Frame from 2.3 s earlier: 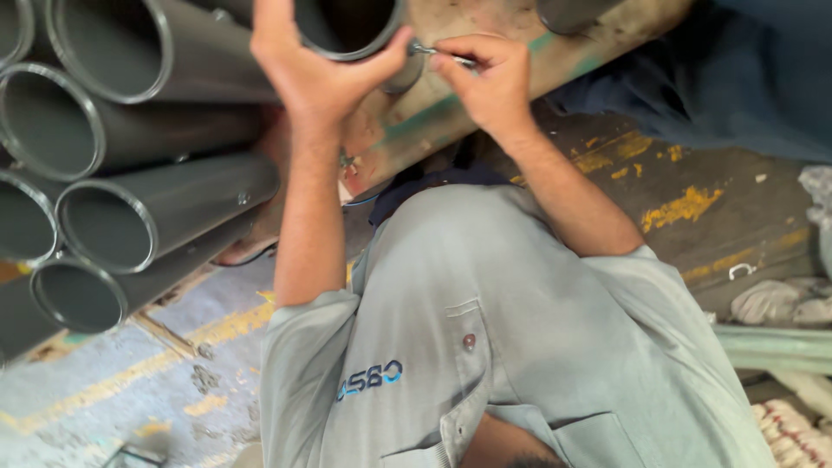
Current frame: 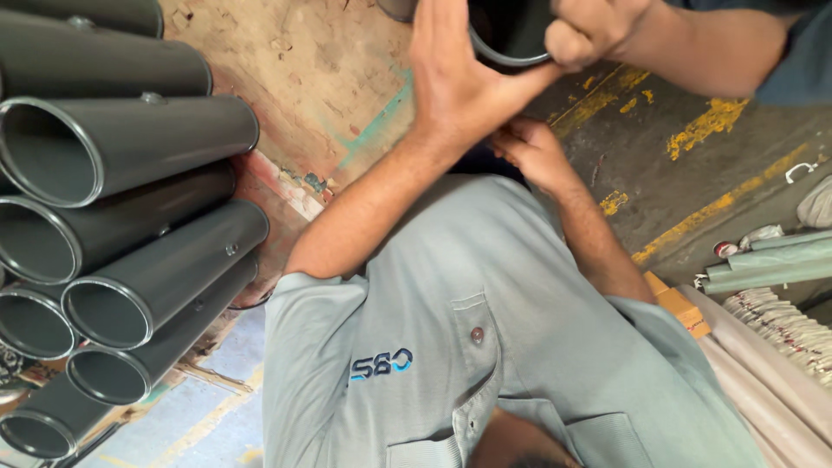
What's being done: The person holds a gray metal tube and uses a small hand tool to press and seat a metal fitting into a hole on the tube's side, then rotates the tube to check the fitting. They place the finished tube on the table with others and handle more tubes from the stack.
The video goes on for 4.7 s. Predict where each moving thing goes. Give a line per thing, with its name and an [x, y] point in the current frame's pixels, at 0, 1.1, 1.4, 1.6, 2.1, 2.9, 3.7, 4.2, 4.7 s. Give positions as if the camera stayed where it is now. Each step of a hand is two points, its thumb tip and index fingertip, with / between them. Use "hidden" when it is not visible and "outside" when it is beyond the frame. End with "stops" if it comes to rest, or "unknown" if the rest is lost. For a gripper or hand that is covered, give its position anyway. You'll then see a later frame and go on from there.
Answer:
gray metal tube: hidden [351, 106] [344, 107] [341, 105] [346, 92] [350, 96] [350, 97] [347, 85] [333, 81]
small black-handled thread gauge tool: hidden [445, 74] [426, 86] [433, 86] [414, 90] [428, 83] stops
right hand: [495, 133]/[490, 137] [438, 84]/[428, 62] [425, 95]/[413, 75] [425, 91]/[414, 72] [424, 93]/[406, 83] [425, 90]/[424, 65] [438, 71]/[448, 94] [435, 72]/[447, 96] [425, 88]/[426, 77]

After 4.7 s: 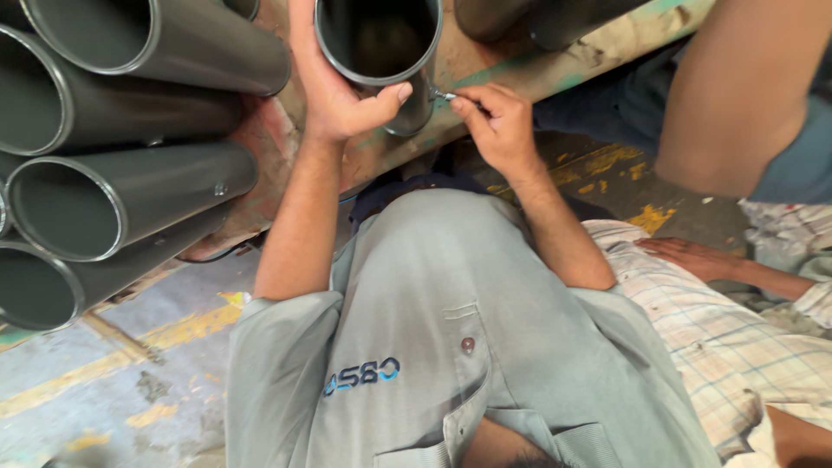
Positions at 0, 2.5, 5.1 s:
right hand: [456, 102]/[460, 93] [443, 100]/[443, 82] [456, 96]/[454, 89]

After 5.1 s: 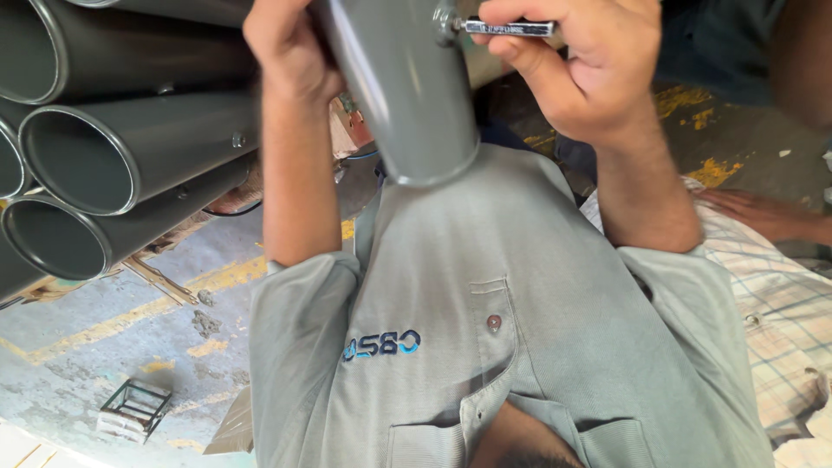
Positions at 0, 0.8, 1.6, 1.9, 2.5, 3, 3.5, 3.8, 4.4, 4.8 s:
gray metal tube: hidden [390, 84] [403, 88] [388, 71] [439, 87] [415, 106] stops
small black-handled thread gauge tool: [507, 27] outside [564, 8] [584, 45] [510, 12] [443, 17] [427, 60] [417, 83] [438, 65] [447, 56]
right hand: [503, 29]/[501, 19] [514, 18]/[511, 7] [547, 14]/[542, 3] [553, 19]/[546, 10] [523, 15]/[516, 9] [472, 88]/[477, 59] [455, 117]/[458, 86] [456, 133]/[449, 99] [456, 123]/[458, 86] [462, 112]/[463, 78]

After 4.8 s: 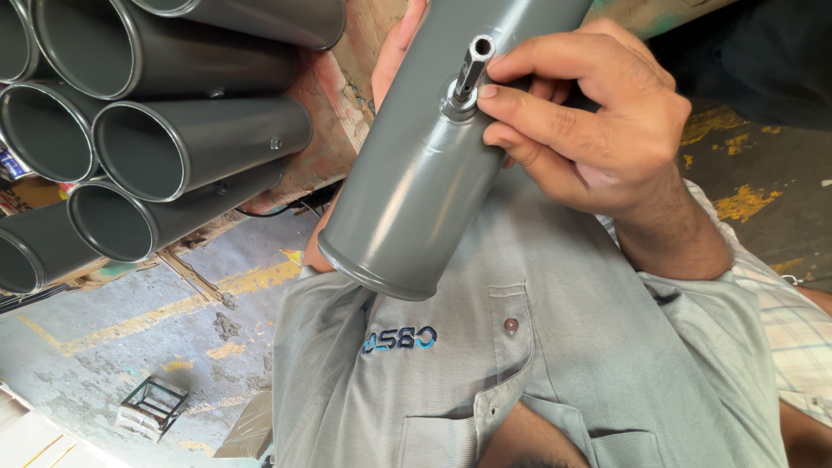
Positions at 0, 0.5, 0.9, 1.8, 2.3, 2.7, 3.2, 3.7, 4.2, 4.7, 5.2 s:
gray metal tube: [439, 117] [442, 115] [445, 111] [449, 106] [454, 96] [472, 77] [465, 78] [456, 59] [459, 34] [433, 38] [473, 128]
small black-handled thread gauge tool: [472, 70] [481, 63] [487, 58] [500, 45] [509, 33] [544, 20] [561, 20] outside [661, 16] [684, 43] [644, 121]
left hand: [415, 3]/[470, 17] outside/[477, 14] outside/[480, 25] outside/[479, 15] outside/[477, 12] [393, 11]/[487, 21] [368, 30]/[471, 27] [370, 63]/[437, 30] [430, 97]/[426, 28] [459, 137]/[410, 40] [500, 153]/[524, 104]
right hand: [483, 122]/[485, 91] [485, 118]/[492, 88] [487, 117]/[494, 86] [497, 107]/[507, 82] [505, 96]/[514, 66] [544, 61]/[538, 48] [545, 55]/[542, 47] [585, 173]/[592, 40] [584, 209]/[631, 57] [587, 187]/[633, 76] [616, 123]/[636, 95]

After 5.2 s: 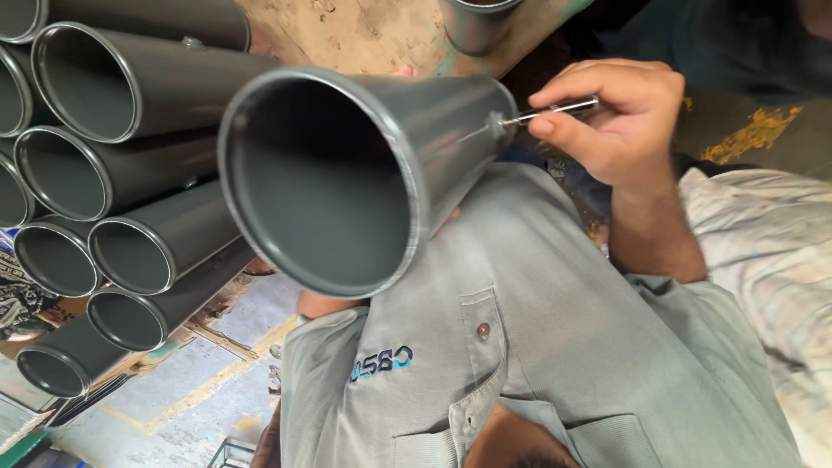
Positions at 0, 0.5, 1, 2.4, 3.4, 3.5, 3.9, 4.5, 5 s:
gray metal tube: [403, 156] [405, 95] [389, 60] [335, 61] [358, 34] [357, 31] [359, 26] [352, 16] [352, 18]
small black-handled thread gauge tool: [553, 110] [485, 81] [472, 74] [471, 78] [475, 69] [473, 67] [475, 64] stops
left hand: [439, 169]/[438, 124] [405, 115]/[384, 46] [405, 121]/[393, 96] [395, 101]/[372, 54] [408, 84]/[383, 41] [412, 86]/[389, 41] [412, 76]/[363, 7] [408, 66]/outside [408, 64]/outside
right hand: [528, 118]/[538, 89] [490, 76]/[485, 81] [480, 70]/[477, 83] [466, 84]/[465, 68] [455, 78]/[460, 61] [451, 72]/[458, 62] [448, 51]/[447, 60] [443, 47]/[443, 53] [445, 44]/[444, 56]

